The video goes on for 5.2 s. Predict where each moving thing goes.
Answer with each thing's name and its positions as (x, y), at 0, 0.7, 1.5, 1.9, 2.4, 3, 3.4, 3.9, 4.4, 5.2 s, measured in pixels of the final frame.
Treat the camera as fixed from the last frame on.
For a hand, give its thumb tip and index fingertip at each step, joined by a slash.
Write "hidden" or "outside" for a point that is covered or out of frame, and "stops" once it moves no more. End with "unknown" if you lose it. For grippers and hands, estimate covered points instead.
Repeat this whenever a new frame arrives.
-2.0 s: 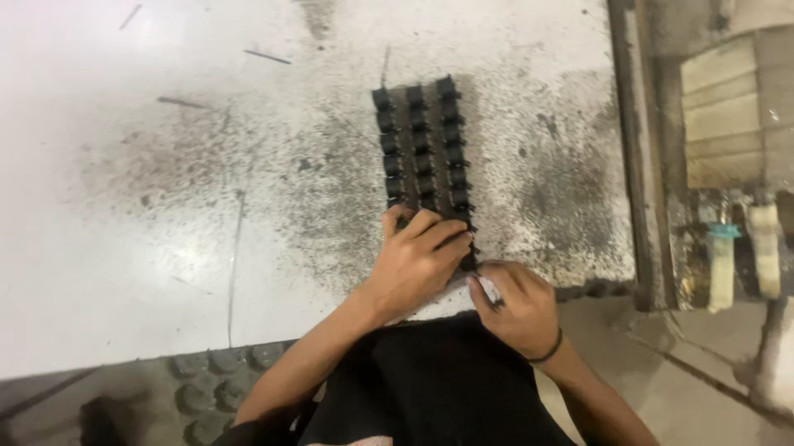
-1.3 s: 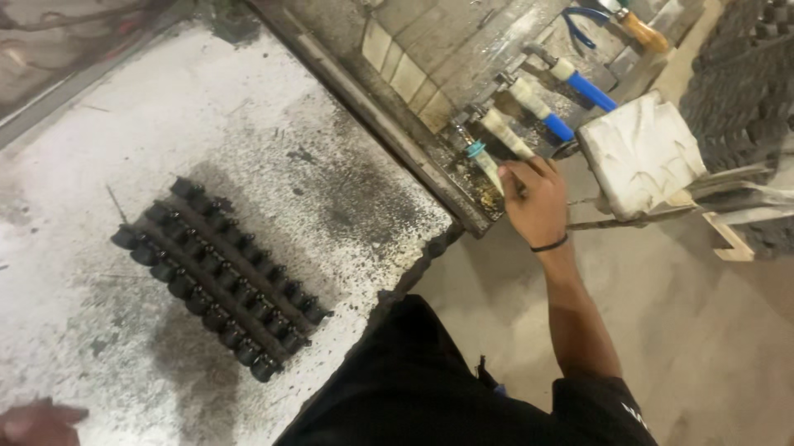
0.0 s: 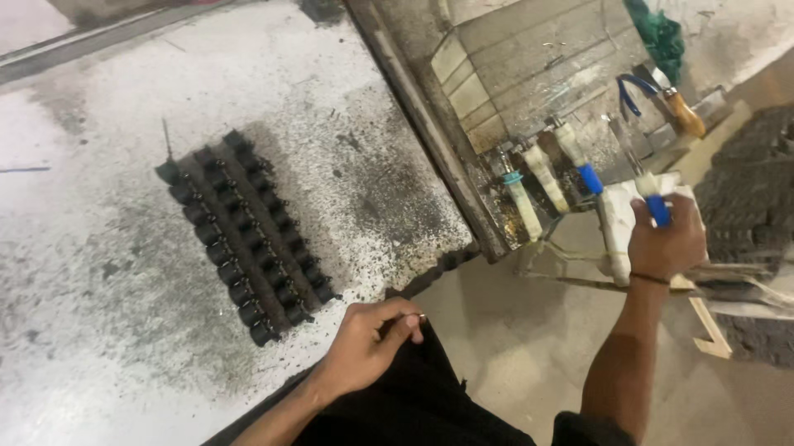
soldering iron with blue and cream handle: (648, 188) (567, 252) (401, 272) (389, 303) (375, 295) (377, 274) (345, 273) (363, 248) (326, 252) (328, 217)
thin solder wire: (421, 316) (439, 300) (288, 325) (282, 270) (271, 260) (257, 248) (285, 249) hidden hidden hidden
left hand: (416, 315)/(423, 317) (427, 304)/(435, 300) (266, 310)/(279, 299) (269, 297)/(267, 270) (282, 302)/(278, 280) (245, 273)/(241, 246) (278, 281)/(274, 262) (201, 243)/(194, 220) (267, 261)/(265, 246) (245, 232)/(244, 214)
right hand: (630, 200)/(659, 199) (557, 260)/(583, 258) (427, 283)/(409, 253) (397, 311)/(408, 284) (380, 300)/(395, 276) (388, 276)/(400, 256) (353, 279)/(367, 257) (378, 252)/(389, 235) (340, 258)/(354, 236) (343, 220)/(353, 203)

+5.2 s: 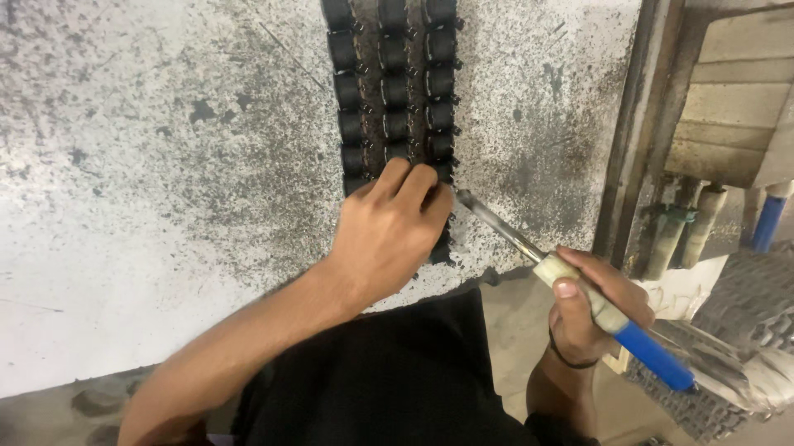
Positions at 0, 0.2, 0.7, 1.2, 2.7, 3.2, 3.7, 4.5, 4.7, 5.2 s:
soldering iron with blue and cream handle: (562, 276) (536, 299) (576, 248) (566, 247) (582, 211) (615, 188) (585, 170) (605, 152) (594, 140) (592, 123)
thin solder wire: hidden hidden (453, 143) hidden (463, 122) hidden hidden outside outside outside
left hand: (421, 218)/(433, 197) (422, 222)/(439, 201) (425, 156)/(445, 122) (432, 172)/(441, 147) (426, 145)/(436, 128) (440, 121)/(491, 83) (421, 100)/(430, 88) outside (421, 45)/(435, 30) (426, 66)/(443, 41)
right hand: (565, 280)/(575, 254) (543, 298)/(560, 268) (589, 255)/(598, 231) (557, 248)/(579, 220) (579, 208)/(589, 181) (620, 185)/(620, 155) (586, 170)/(594, 145) (614, 153)/(613, 123) (605, 141)/(610, 111) (592, 128)/(612, 94)

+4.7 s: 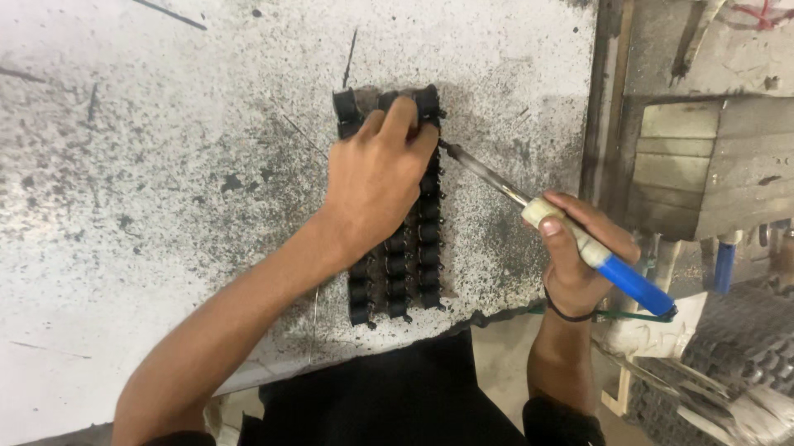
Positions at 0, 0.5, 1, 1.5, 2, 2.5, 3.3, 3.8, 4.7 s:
soldering iron with blue and cream handle: (547, 218) (541, 210) (556, 180) (549, 178) (595, 200) (503, 196) (520, 220) (498, 228) (504, 262)
thin solder wire: (477, 87) (452, 97) (436, 104) (420, 111) (405, 118) (390, 126) hidden hidden (396, 190)
left hand: (411, 148)/(422, 138) (415, 162)/(428, 144) (399, 106)/(413, 94) (419, 123)/(426, 112) (382, 130)/(403, 119) (359, 144)/(368, 132) (332, 151)/(346, 137) (368, 178)/(377, 164) (370, 212)/(383, 187)
right hand: (554, 221)/(558, 196) (540, 215)/(554, 189) (564, 180)/(564, 161) (534, 174)/(548, 151) (582, 192)/(581, 168) (497, 193)/(504, 166) (520, 216)/(524, 187) (491, 227)/(504, 198) (502, 265)/(515, 237)

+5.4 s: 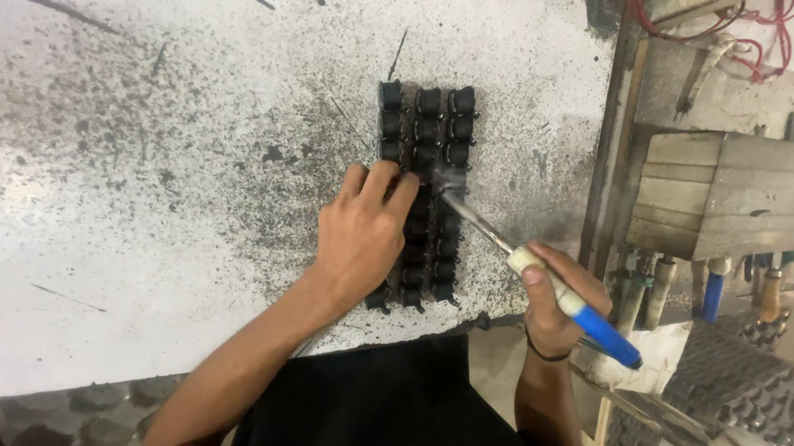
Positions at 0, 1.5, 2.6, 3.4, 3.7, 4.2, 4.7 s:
soldering iron with blue and cream handle: (530, 266) (512, 307) (498, 353) (517, 370) (502, 370) (508, 369) (516, 379)
thin solder wire: (423, 185) hidden (436, 259) (426, 290) (424, 293) (419, 300) (414, 308)
left hand: (387, 205)/(407, 178) (407, 249)/(420, 226) (410, 280)/(425, 258) (400, 304)/(415, 284) (406, 302)/(416, 282) (411, 302)/(420, 287) (379, 326)/(391, 309)
right hand: (537, 267)/(544, 239) (499, 309)/(516, 282) (488, 350)/(505, 326) (512, 373)/(523, 342) (491, 372)/(504, 346) (494, 367)/(510, 339) (518, 384)/(526, 354)

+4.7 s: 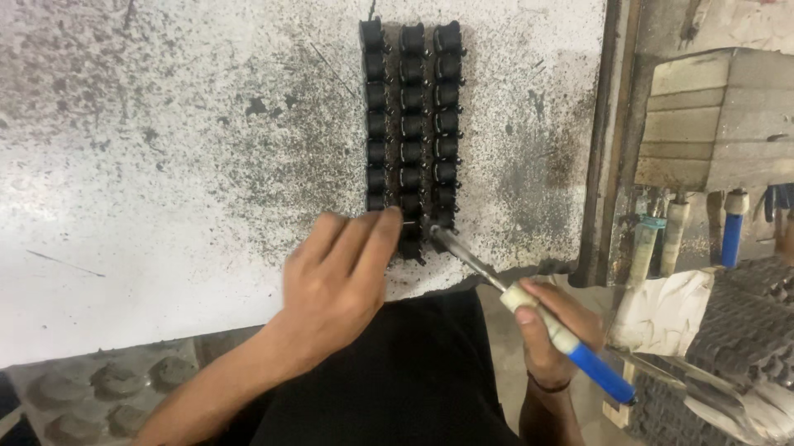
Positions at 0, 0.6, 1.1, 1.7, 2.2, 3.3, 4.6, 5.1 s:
soldering iron with blue and cream handle: (524, 304) (500, 319) (529, 314) (503, 339) (508, 343) (507, 338) (454, 338) (503, 313)
thin solder wire: (408, 223) (393, 246) (379, 268) hidden hidden hidden hidden (361, 260)
left hand: (373, 246)/(383, 224) (396, 258)/(408, 239) (359, 260)/(369, 244) (394, 286)/(402, 261) (389, 286)/(400, 265) (391, 277)/(399, 257) (356, 286)/(364, 262) (339, 278)/(344, 249)
right hand: (525, 307)/(533, 279) (490, 316)/(505, 291) (527, 321)/(534, 295) (499, 344)/(514, 317) (512, 349)/(526, 324) (515, 343)/(523, 318) (445, 338)/(459, 314) (509, 322)/(516, 294)

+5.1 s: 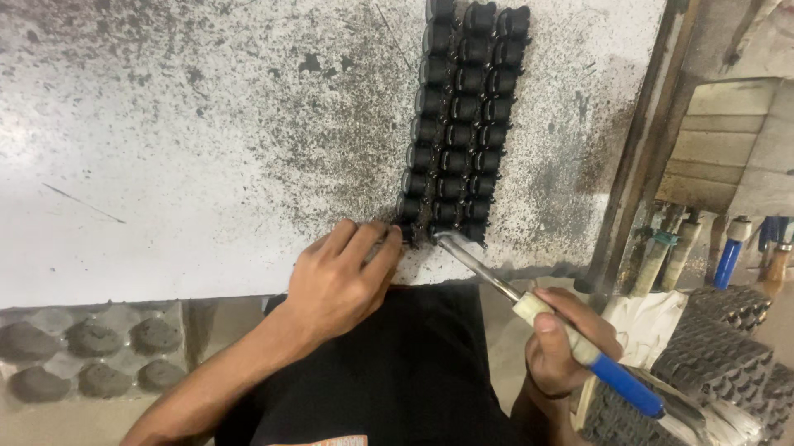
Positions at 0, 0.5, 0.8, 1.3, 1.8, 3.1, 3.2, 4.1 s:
soldering iron with blue and cream handle: (538, 312) (518, 313) (503, 302) (503, 304) (518, 275) (526, 252) (526, 251) (543, 220)
thin solder wire: (407, 243) (407, 221) (411, 217) (411, 217) (419, 186) (427, 145) (426, 151) (451, 104)
left hand: (380, 258)/(392, 230) (368, 244)/(393, 210) (381, 239)/(397, 211) (380, 242)/(394, 217) (384, 208)/(402, 178) (384, 162)/(415, 126) (386, 172)/(410, 143) (407, 109)/(431, 75)
right hand: (547, 321)/(552, 295) (521, 316)/(533, 290) (504, 307)/(515, 284) (503, 304)/(517, 288) (520, 282)/(533, 257) (530, 259)/(543, 235) (529, 258)/(543, 233) (552, 225)/(556, 204)

